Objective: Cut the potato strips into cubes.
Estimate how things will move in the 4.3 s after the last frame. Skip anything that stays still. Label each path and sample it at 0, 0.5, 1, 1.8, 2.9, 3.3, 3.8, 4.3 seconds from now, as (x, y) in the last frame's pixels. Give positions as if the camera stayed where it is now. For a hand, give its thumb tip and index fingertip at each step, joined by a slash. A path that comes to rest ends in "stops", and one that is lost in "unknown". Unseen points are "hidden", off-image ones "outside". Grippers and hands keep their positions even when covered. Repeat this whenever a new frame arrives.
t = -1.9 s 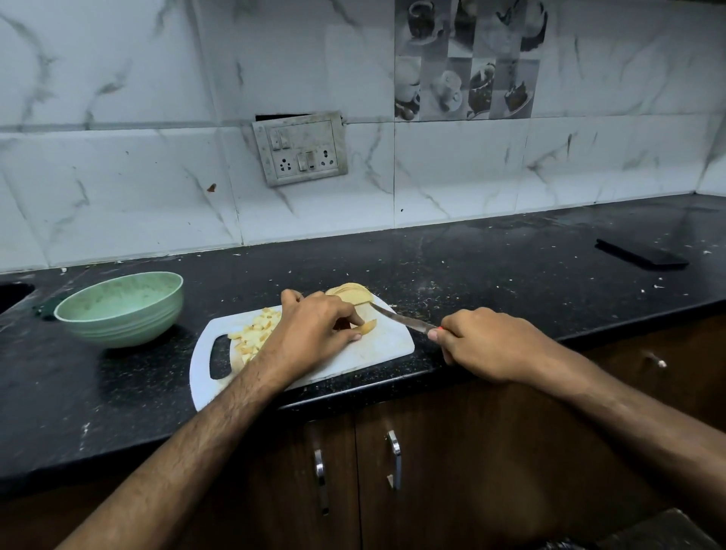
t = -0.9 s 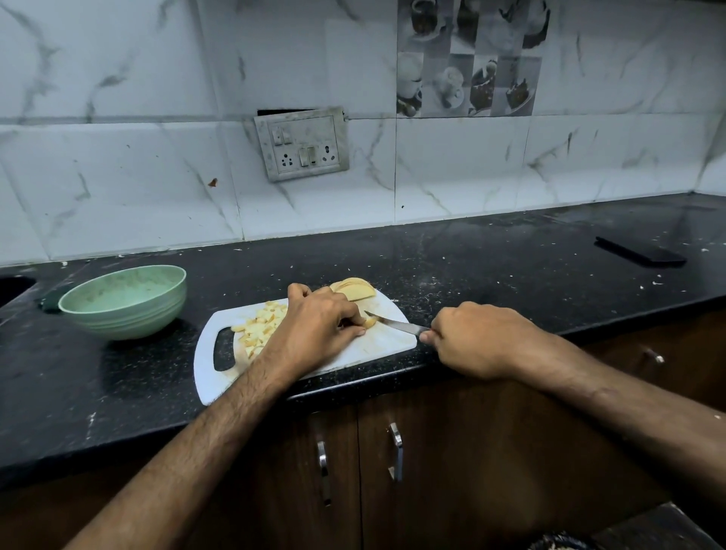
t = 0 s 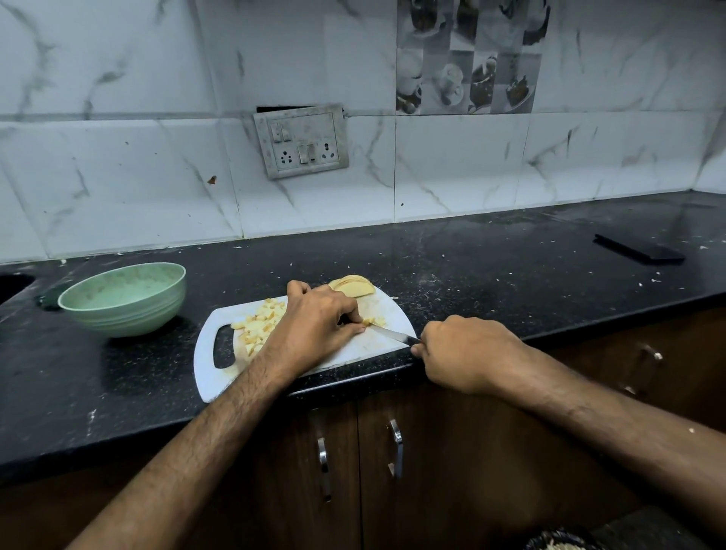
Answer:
red-handled knife: (402, 338) (395, 332) (400, 328) (398, 329) (429, 294) (388, 280) stops
bunch of potato strips: (370, 322) (366, 322) (364, 320) (363, 323) (370, 322) (362, 324) (352, 325) (339, 325)
left hand: (365, 324)/(352, 324) (359, 325)/(349, 327) (356, 328)/(352, 329) (352, 328)/(350, 323) (342, 311)/(353, 305) (388, 319)/(385, 320) (363, 300)/(351, 309) (351, 283)/(354, 277)
right hand: (414, 342)/(427, 345) (409, 338)/(426, 343) (414, 336)/(431, 344) (411, 334)/(430, 346) (442, 296)/(477, 311) (391, 287)/(403, 296) stops

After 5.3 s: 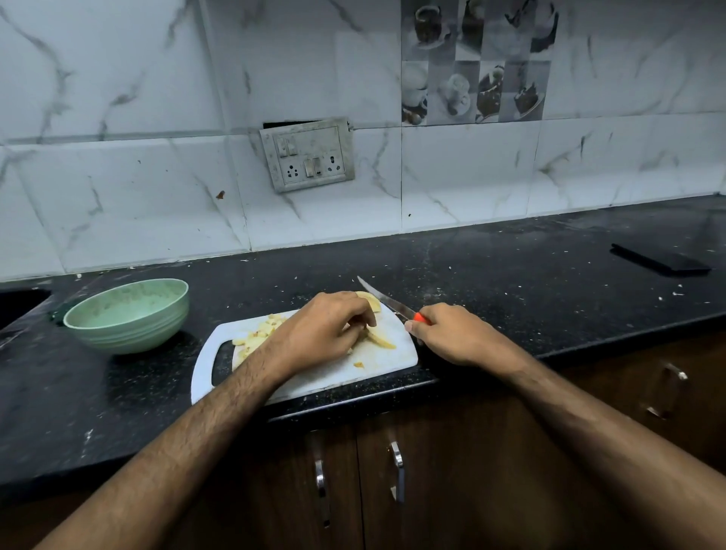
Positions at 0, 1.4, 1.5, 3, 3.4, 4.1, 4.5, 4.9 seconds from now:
red-handled knife: (400, 308) (396, 337) (397, 336) (424, 351) (422, 343) (407, 342) (401, 354) (405, 357)
left hand: (359, 327)/(369, 323) (388, 339)/(375, 332) (387, 339)/(374, 332) (370, 338)/(368, 332) (366, 351)/(365, 348) (366, 354)/(364, 352) (368, 355)/(374, 348) (367, 356)/(366, 352)
right hand: (407, 322)/(426, 339) (411, 348)/(413, 346) (410, 347)/(415, 346) (436, 357)/(461, 375) (437, 347)/(463, 370) (421, 347)/(442, 368) (409, 359)/(425, 369) (418, 365)/(438, 383)

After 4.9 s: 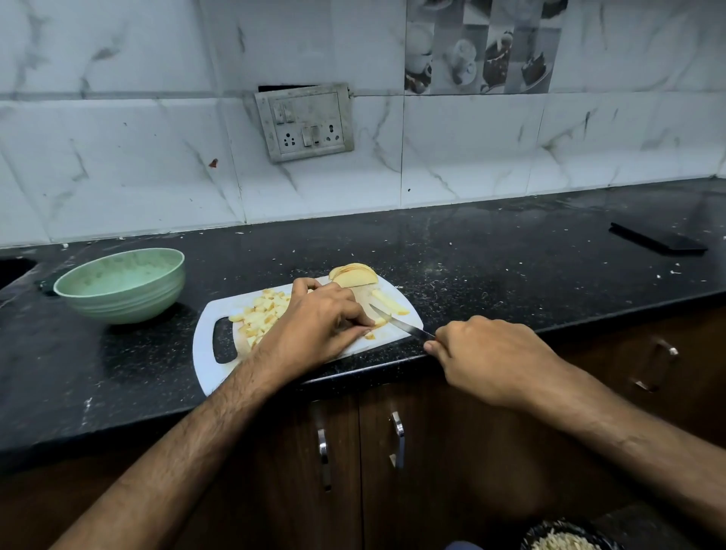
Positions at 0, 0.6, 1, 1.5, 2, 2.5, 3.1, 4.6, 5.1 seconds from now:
red-handled knife: (411, 329) (406, 331) (405, 321) (393, 327) (392, 336) (399, 326) (433, 354) (404, 338) (409, 344)
potato slice: (378, 320) (374, 322) (372, 324) (369, 323) (368, 327) (370, 326) (370, 324) (370, 324) (362, 324)
left hand: (371, 329)/(369, 325) (368, 328)/(364, 325) (365, 327)/(365, 324) (365, 329)/(363, 325) (365, 330)/(361, 325) (364, 329)/(358, 327) (361, 325)/(357, 323) (363, 327)/(361, 324) (358, 326)/(352, 300)
right hand: (424, 337)/(444, 355) (418, 339)/(437, 354) (415, 324)/(433, 341) (401, 328)/(416, 337) (400, 341)/(418, 352) (409, 329)/(431, 348) (449, 359)/(469, 375) (418, 346)/(430, 351) (422, 347)/(443, 361)

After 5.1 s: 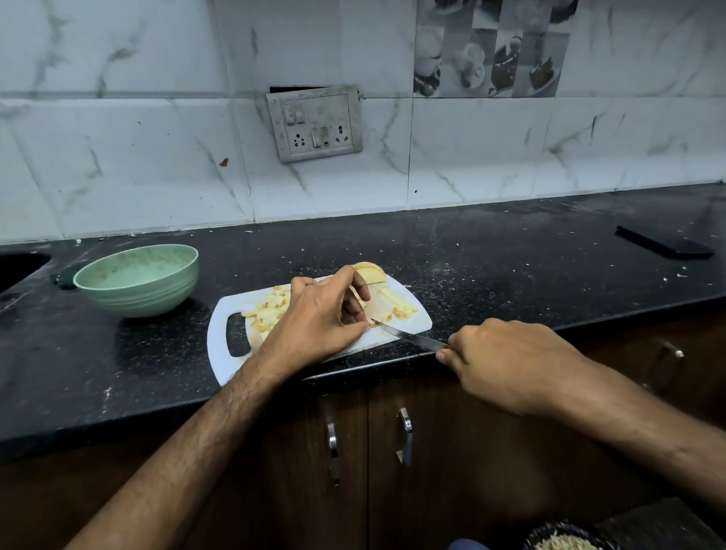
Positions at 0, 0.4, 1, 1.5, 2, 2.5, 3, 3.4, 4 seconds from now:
red-handled knife: (420, 340) (415, 340) (422, 253) (402, 259) (412, 253) (408, 259) (441, 311) (430, 318) (418, 318)
single potato strip: (396, 299) (396, 299) (396, 299) (396, 299) (403, 305) (396, 310) (395, 313) stops
left hand: (368, 322)/(364, 297) (360, 321)/(364, 299) (414, 310)/(402, 299) (365, 303)/(360, 304) (380, 290)/(394, 288) (377, 317)/(386, 308) stops
right hand: (433, 343)/(453, 358) (432, 347)/(444, 348) (429, 267)/(440, 297) (410, 270)/(420, 294) (417, 263)/(421, 292) (415, 268)/(420, 298) (457, 312)/(491, 336) (444, 323)/(458, 333) (434, 322)/(452, 339)

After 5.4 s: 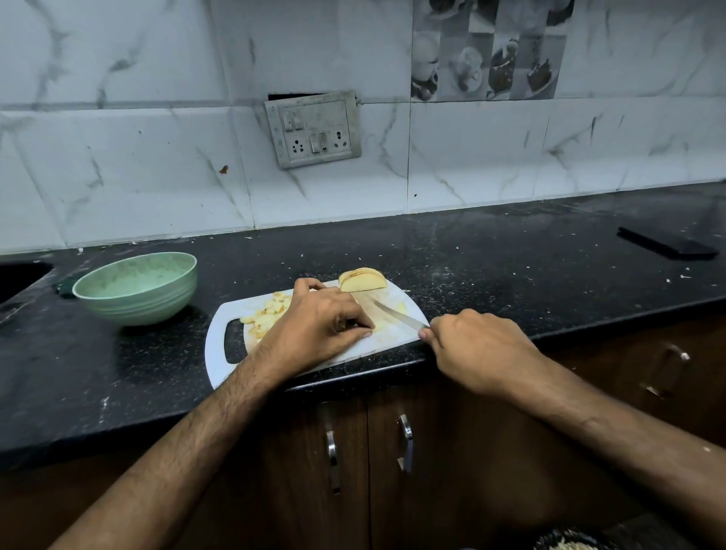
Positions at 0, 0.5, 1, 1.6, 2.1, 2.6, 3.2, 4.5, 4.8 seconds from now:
red-handled knife: (408, 321) (400, 332) (406, 342) (439, 327) (404, 273) (398, 277) (401, 276) (401, 276) (408, 275)
potato slice: hidden hidden hidden hidden hidden hidden hidden (376, 291) (390, 314)
left hand: (369, 330)/(369, 326) (369, 330)/(367, 327) (370, 329)/(362, 323) (356, 320)/(362, 307) (399, 312)/(406, 306) (369, 310)/(348, 313) (353, 271)/(357, 276) (370, 278)/(365, 276) (370, 301)/(375, 304)
right hand: (419, 324)/(436, 338) (411, 334)/(430, 349) (420, 347)/(453, 372) (458, 329)/(496, 348) (413, 281)/(421, 291) (414, 285)/(421, 291) (413, 284)/(422, 290) (414, 285)/(421, 290) (417, 286)/(432, 303)

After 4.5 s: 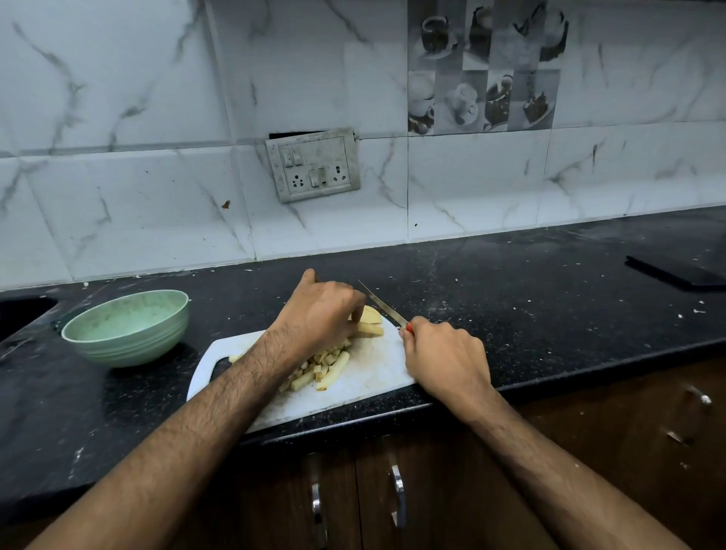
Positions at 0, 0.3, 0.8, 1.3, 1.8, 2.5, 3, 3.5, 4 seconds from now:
red-handled knife: (392, 314) (399, 314) (399, 347) (385, 355) (378, 356) (401, 363) (386, 368) (384, 368) (418, 383)
potato slice: (368, 330) (381, 355) stops
left hand: (361, 316)/(356, 314) (360, 341)/(365, 344) (381, 362)/(361, 345) (379, 361)/(360, 348) (380, 361)/(360, 353) (370, 356)/(359, 351) (370, 355)/(359, 351) (372, 357)/(357, 353) (365, 358)/(359, 341)
right hand: (405, 324)/(414, 329) (409, 326)/(424, 343) (411, 352)/(427, 366) (401, 364)/(409, 363) (392, 368)/(397, 365) (414, 371)/(431, 383) (402, 382)/(409, 381) (390, 374)/(408, 378) (435, 390)/(458, 402)

